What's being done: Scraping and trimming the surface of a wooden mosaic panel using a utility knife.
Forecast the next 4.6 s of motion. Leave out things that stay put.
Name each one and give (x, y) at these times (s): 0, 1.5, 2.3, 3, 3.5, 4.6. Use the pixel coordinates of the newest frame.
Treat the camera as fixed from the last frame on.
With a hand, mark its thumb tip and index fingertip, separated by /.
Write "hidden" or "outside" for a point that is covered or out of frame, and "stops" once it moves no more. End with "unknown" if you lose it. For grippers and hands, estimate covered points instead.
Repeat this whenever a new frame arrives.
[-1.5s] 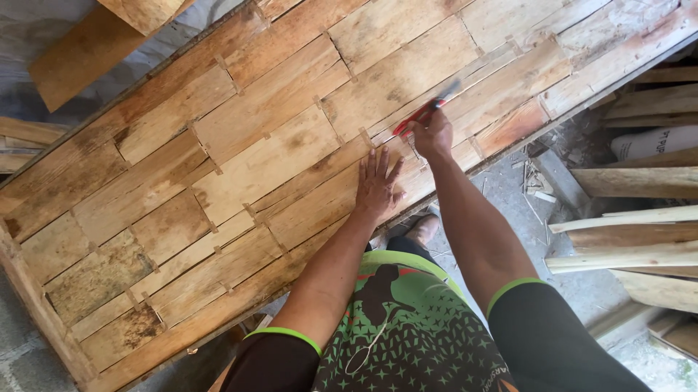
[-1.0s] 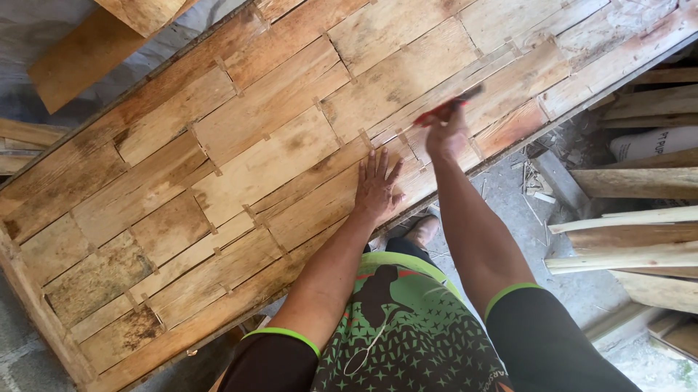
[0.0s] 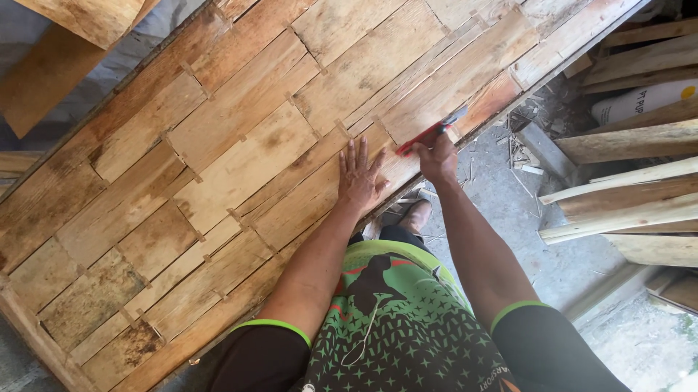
red utility knife: (433, 131) (472, 104) (513, 139) (529, 147) (552, 199) (635, 197)
left hand: (388, 182)/(384, 146) (422, 205)/(415, 155) (447, 185)/(433, 143) (469, 112)/(479, 95) (483, 109)/(481, 111) (537, 108)/(538, 107)
right hand: (411, 148)/(420, 141) (456, 120)/(464, 114) (501, 140)/(512, 138) (513, 146)/(520, 146) (536, 198)/(541, 198) (616, 193)/(624, 193)

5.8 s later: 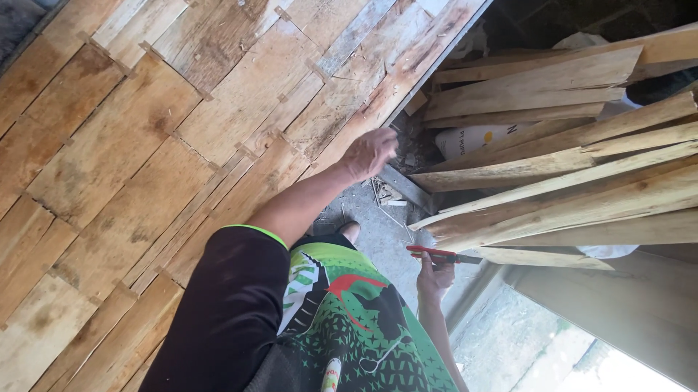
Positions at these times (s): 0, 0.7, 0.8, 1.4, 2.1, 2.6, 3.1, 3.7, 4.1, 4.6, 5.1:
red utility knife: (441, 255) (447, 259) (449, 261) (450, 259) (441, 247) (351, 190) (315, 179) (313, 179) (329, 165) (318, 143) (289, 123)
left hand: (389, 152)/(387, 154) (376, 112)/(378, 108) (371, 111)/(374, 108) (390, 106)/(390, 107) (364, 209)/(343, 174) (326, 279)/(328, 240) (305, 264)/(294, 232) (305, 261)/(292, 235) (301, 250)/(288, 227) (301, 226)/(280, 191) (265, 212)/(256, 186)
right hand: (425, 251)/(433, 251) (433, 255)/(440, 256) (434, 256)/(441, 257) (436, 255)/(441, 255) (426, 245)/(433, 241) (336, 199)/(344, 193) (300, 191)/(308, 182) (302, 194)/(309, 183) (317, 176)/(326, 167) (304, 157)/(308, 151) (281, 139)/(289, 127)

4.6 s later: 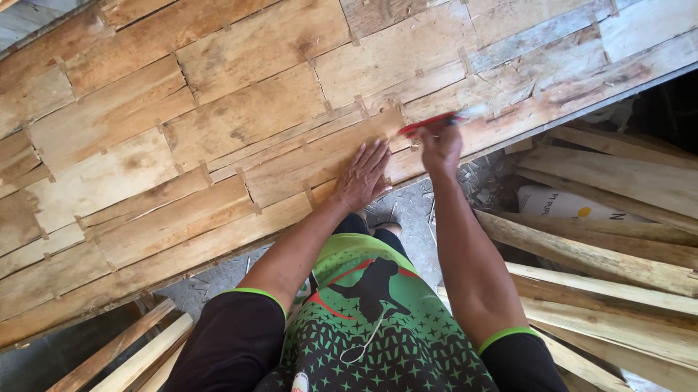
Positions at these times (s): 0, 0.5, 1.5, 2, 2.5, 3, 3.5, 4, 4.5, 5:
red utility knife: (438, 122) (421, 95) (399, 95) (383, 82) (367, 85) (376, 73) (444, 129) (468, 155) (465, 161) (462, 161)
left hand: (390, 190)/(388, 150) (366, 164)/(373, 137) (364, 168)/(366, 141) (355, 161)/(364, 143) (354, 153)/(333, 122) (349, 135)/(322, 107) (354, 76)/(356, 48) (302, 84)/(295, 64) (302, 79)/(296, 76) (329, 56)/(333, 61)
right hand: (420, 130)/(425, 126) (406, 106)/(419, 99) (385, 106)/(390, 101) (370, 95)/(378, 90) (357, 103)/(363, 94) (362, 84)/(367, 79) (425, 134)/(433, 128) (451, 156)/(465, 151) (449, 162)/(463, 157) (447, 161)/(463, 154)

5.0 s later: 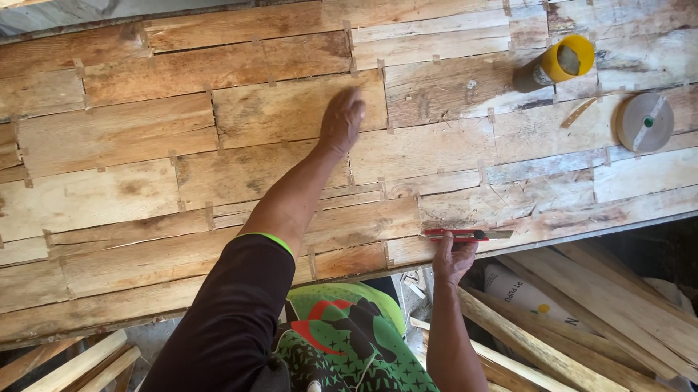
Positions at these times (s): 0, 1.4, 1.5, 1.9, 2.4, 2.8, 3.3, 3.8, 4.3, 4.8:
red utility knife: (464, 234) (465, 231) (465, 231) (469, 231) (469, 233) (487, 252) (506, 254) (482, 205) (502, 188) (528, 284)
left hand: (358, 112)/(360, 117) (445, 136)/(444, 147) (468, 181)/(461, 184) (451, 119)/(439, 75) (453, 162)/(455, 114) (450, 218)/(474, 198) (442, 228)/(466, 219) (451, 182)/(455, 180) (436, 179)/(448, 166) (453, 268)/(471, 239)
right hand: (449, 232)/(465, 228) (449, 231)/(458, 229) (451, 231)/(461, 226) (453, 231)/(462, 229) (454, 233)/(461, 230) (476, 246)/(483, 247) (486, 258)/(508, 246) (446, 217)/(452, 214) (471, 201)/(474, 203) (514, 283)/(549, 285)

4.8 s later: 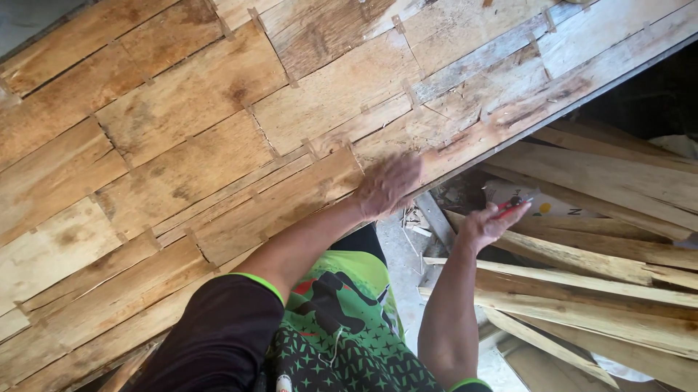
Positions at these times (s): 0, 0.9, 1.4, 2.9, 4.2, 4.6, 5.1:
red utility knife: (509, 207) (449, 127) (454, 145) (491, 133) (527, 187) (523, 231) (500, 211)
yellow plastic cup: outside outside outside outside outside outside (346, 21)
left hand: (418, 212)/(431, 177) (396, 220)/(397, 177) (379, 150)/(385, 142) (432, 221)/(436, 173) (428, 81)/(401, 42) outside (375, 35)/outside
right hand: (495, 209)/(530, 202) (431, 124)/(445, 123) (446, 138)/(460, 135) (483, 132)/(500, 126) (511, 192)/(523, 185) (509, 232)/(522, 228) (485, 214)/(497, 209)

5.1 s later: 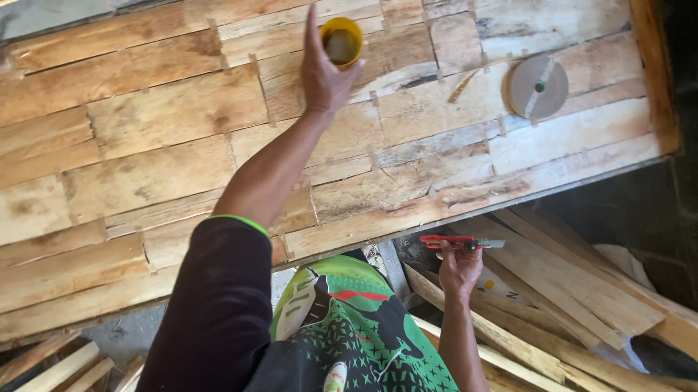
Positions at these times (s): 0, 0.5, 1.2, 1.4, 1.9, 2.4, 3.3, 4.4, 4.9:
red utility knife: (458, 242) (440, 154) (428, 116) (427, 117) (421, 130) (460, 192) (460, 199) (475, 216) (473, 218)
yellow plastic cup: (340, 44) (177, 77) stops
left hand: (366, 62)/(310, 10) (209, 81)/(124, 57) (212, 91)/(129, 62) (212, 94)/(128, 94) (360, 167)/(352, 133) (356, 116)/(385, 105) (349, 127)/(348, 133) (410, 165)/(426, 157) (405, 144)/(423, 145)
right hand: (444, 242)/(456, 239) (422, 157)/(437, 148) (415, 117)/(429, 111) (415, 118)/(431, 110) (410, 132)/(422, 124) (443, 191)/(460, 185) (444, 198)/(457, 194) (460, 212)/(473, 212) (459, 214)/(472, 214)

